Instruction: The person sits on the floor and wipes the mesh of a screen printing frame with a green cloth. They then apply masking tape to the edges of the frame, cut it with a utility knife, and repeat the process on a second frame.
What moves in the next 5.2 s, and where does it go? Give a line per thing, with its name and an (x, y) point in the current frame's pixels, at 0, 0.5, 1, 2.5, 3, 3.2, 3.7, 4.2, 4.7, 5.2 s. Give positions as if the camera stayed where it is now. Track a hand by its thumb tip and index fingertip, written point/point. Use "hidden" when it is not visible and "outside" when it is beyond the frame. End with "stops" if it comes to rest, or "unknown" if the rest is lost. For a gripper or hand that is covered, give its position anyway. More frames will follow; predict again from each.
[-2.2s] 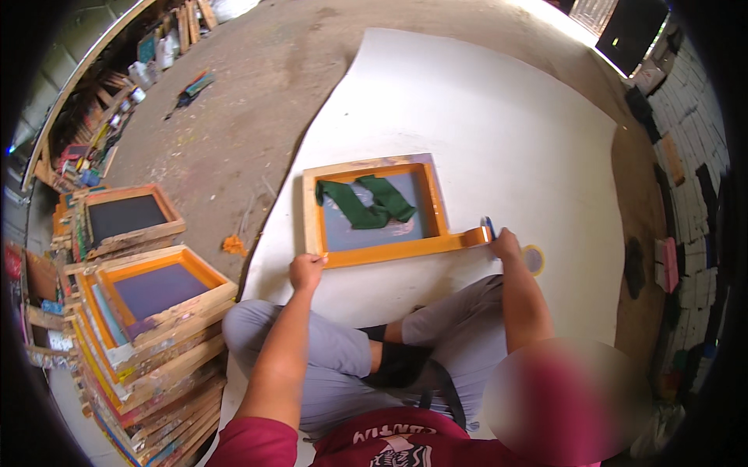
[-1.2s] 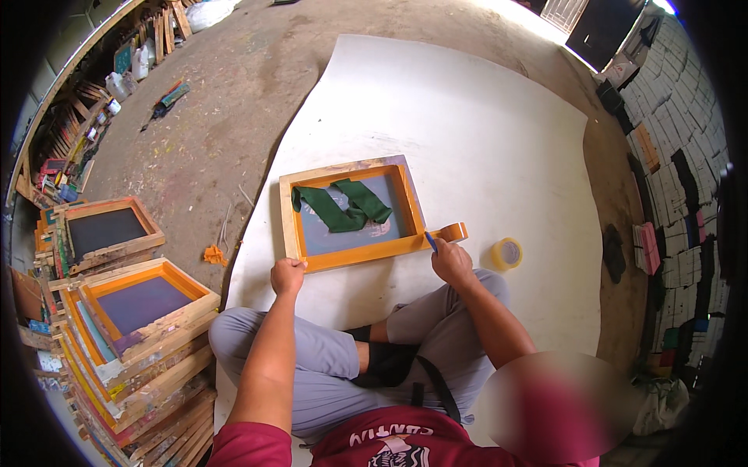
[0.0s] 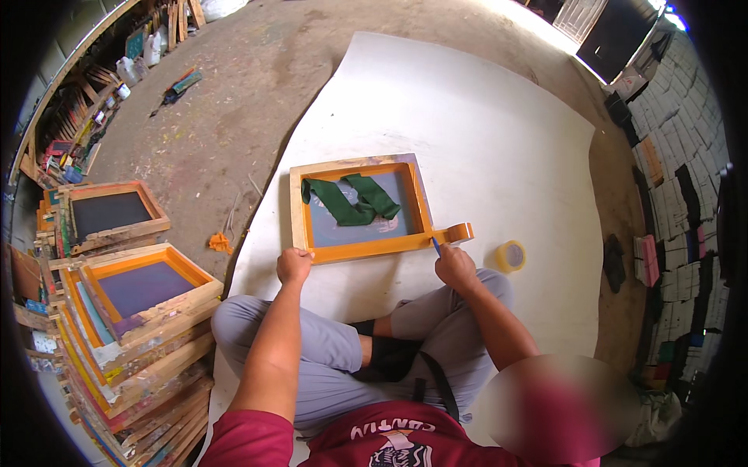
orange-brown tape roll: (460, 232) (460, 232) (457, 235) (490, 213) stops
blue utility knife: (437, 246) (440, 250) (458, 222) (480, 224) stops
strip of orange tape: (372, 249) (367, 249) (362, 251) (353, 247) (354, 244) (358, 237) (367, 231) stops
left hand: (312, 255)/(307, 256) (310, 253)/(305, 255) (303, 256)/(299, 258) (315, 236)/(309, 234) (281, 226)/(279, 225) (281, 226)/(279, 228) (301, 238)/(297, 241) (303, 244)/(298, 245) (305, 247)/(299, 247) (302, 244)/(295, 237)
right hand: (444, 258)/(443, 254) (452, 257)/(451, 253) (457, 232)/(462, 229) (384, 258)/(389, 248) (420, 260)/(421, 249) (430, 244)/(432, 243) (434, 223)/(436, 222) (425, 226)/(427, 221) (431, 230)/(432, 228) (429, 227)/(432, 220)

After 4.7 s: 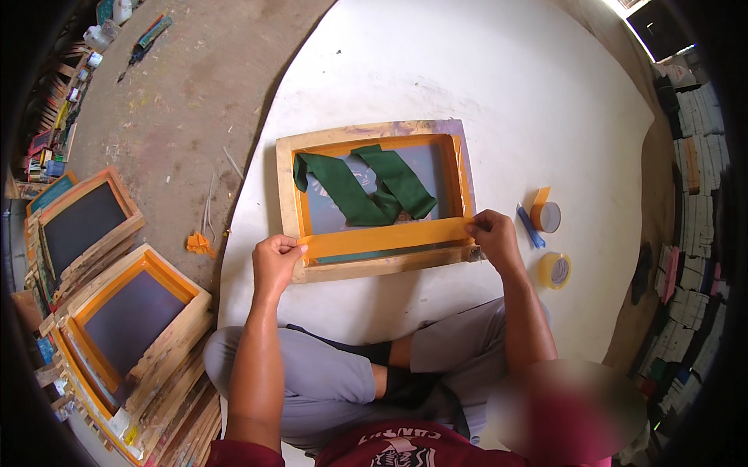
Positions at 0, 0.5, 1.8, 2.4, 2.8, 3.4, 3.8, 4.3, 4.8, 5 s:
strip of orange tape: (387, 237) (388, 225) (386, 253) (383, 255) (381, 255) (382, 256) (382, 256) (381, 256) (382, 262) (382, 267)
left hand: (304, 247)/(297, 245) (299, 247)/(289, 238) (305, 256)/(306, 258) (307, 258)/(308, 258) (307, 255)/(310, 256) stops
right hand: (470, 228)/(471, 224) (469, 227)/(474, 219) (467, 239)/(461, 239) (463, 236)/(463, 242) (464, 237)/(464, 243) (462, 240)/(462, 244) (461, 241)/(461, 244) (460, 240)/(460, 243) (461, 237)/(460, 240) (463, 237)/(463, 237)

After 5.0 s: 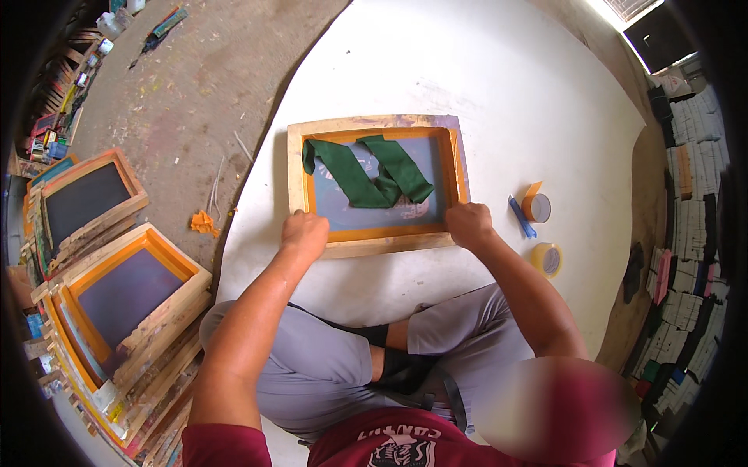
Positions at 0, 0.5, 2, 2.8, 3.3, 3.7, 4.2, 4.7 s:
green cloth: (372, 183) (372, 183) (372, 183) (337, 184) (324, 190) (344, 196) (397, 202) (395, 203)
left hand: (312, 235)/(312, 236) (361, 263)/(358, 238) (305, 232)/(300, 226) (300, 209)/(294, 210) stops
right hand: (457, 226)/(457, 226) (420, 258)/(419, 228) (325, 258)/(322, 236) (346, 225)/(347, 218) (316, 253)/(335, 249) (355, 248)/(375, 244) (424, 241)/(447, 233) (427, 246)/(447, 230)

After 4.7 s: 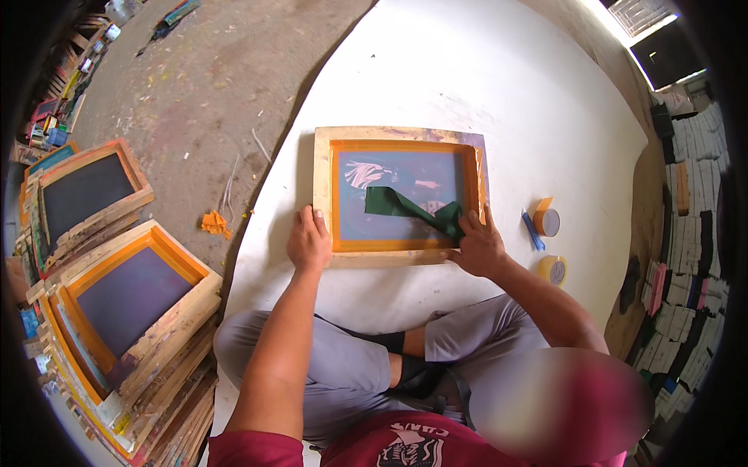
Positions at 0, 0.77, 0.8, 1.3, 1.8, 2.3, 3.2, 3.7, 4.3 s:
green cloth: (415, 211) (355, 214) (356, 214) (416, 227) (419, 228) (372, 229) (385, 227) (358, 229) (401, 228)
right hand: (445, 256)/(462, 240) (337, 286)/(348, 258) (333, 287)/(343, 259) (418, 272)/(453, 252) (423, 253)/(452, 244) (353, 264)/(379, 254) (383, 254)/(407, 248) (352, 257)/(370, 256) (436, 241)/(449, 250)

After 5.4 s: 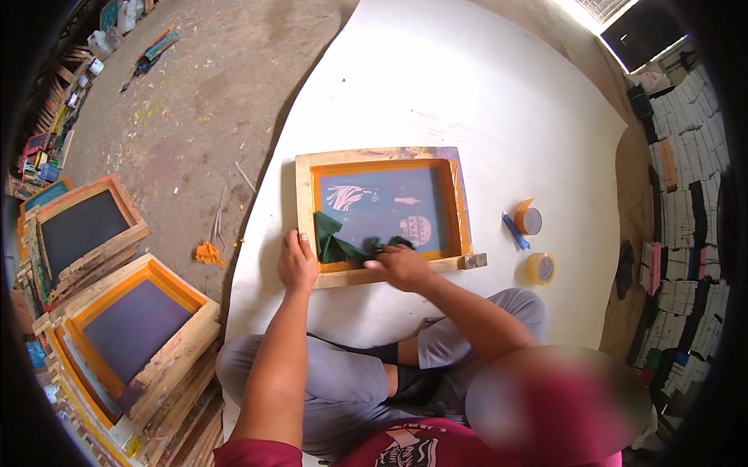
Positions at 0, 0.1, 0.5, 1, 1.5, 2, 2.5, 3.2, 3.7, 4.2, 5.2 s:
green cloth: (355, 249) (372, 247) (355, 243) (384, 238) (358, 238) (336, 235) (386, 242) (388, 238) (406, 228) (407, 229) (375, 227)
right hand: (368, 265)/(380, 266) (404, 258)/(413, 260) (338, 276)/(359, 270) (402, 267)/(420, 260) (348, 295)/(359, 270) (328, 292)/(326, 271) (416, 263)/(435, 256) (420, 250)/(435, 254) (451, 181)/(449, 178) (449, 184)/(450, 178) (397, 215)/(395, 210)

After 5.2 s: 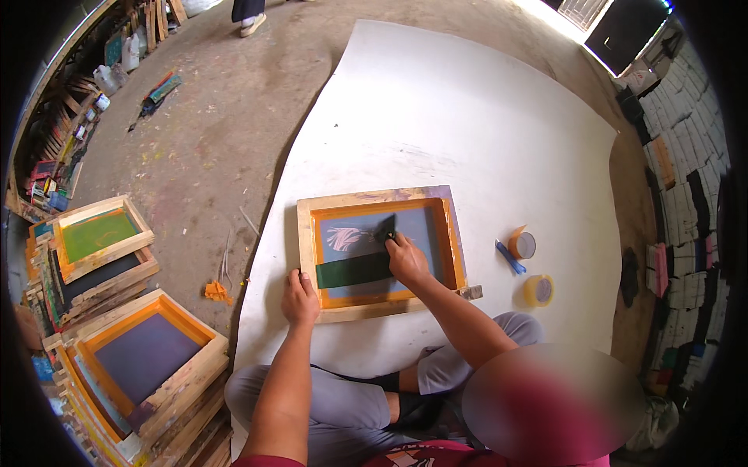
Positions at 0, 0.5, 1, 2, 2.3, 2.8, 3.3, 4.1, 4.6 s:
wooden screen printing frame with blue-grey patterned mesh: (380, 252) (380, 252) (380, 252) (380, 252) (376, 252) (414, 204) (429, 248) (417, 247) (405, 254)
green cloth: (369, 264) (393, 254) (455, 251) (519, 253) (518, 260) stops
strip of orange tape: (385, 298) (385, 298) (385, 298) (385, 298) (386, 302) (476, 274) (474, 266) (468, 243) (440, 260)
left hand: (304, 275)/(299, 273) (306, 270)/(300, 268) (307, 268)/(299, 269) (320, 283)/(301, 275) (316, 284)/(295, 276) (365, 274)/(350, 259) (330, 179)/(308, 150) (319, 196)/(290, 166) (294, 209)/(286, 181)
right hand: (394, 252)/(392, 247) (420, 241)/(421, 238) (470, 240)/(469, 231) (484, 251)/(494, 250) (443, 269)/(450, 265) (510, 196)/(511, 176) (504, 225)/(513, 201) (497, 219)/(500, 211) (456, 249)/(474, 226)

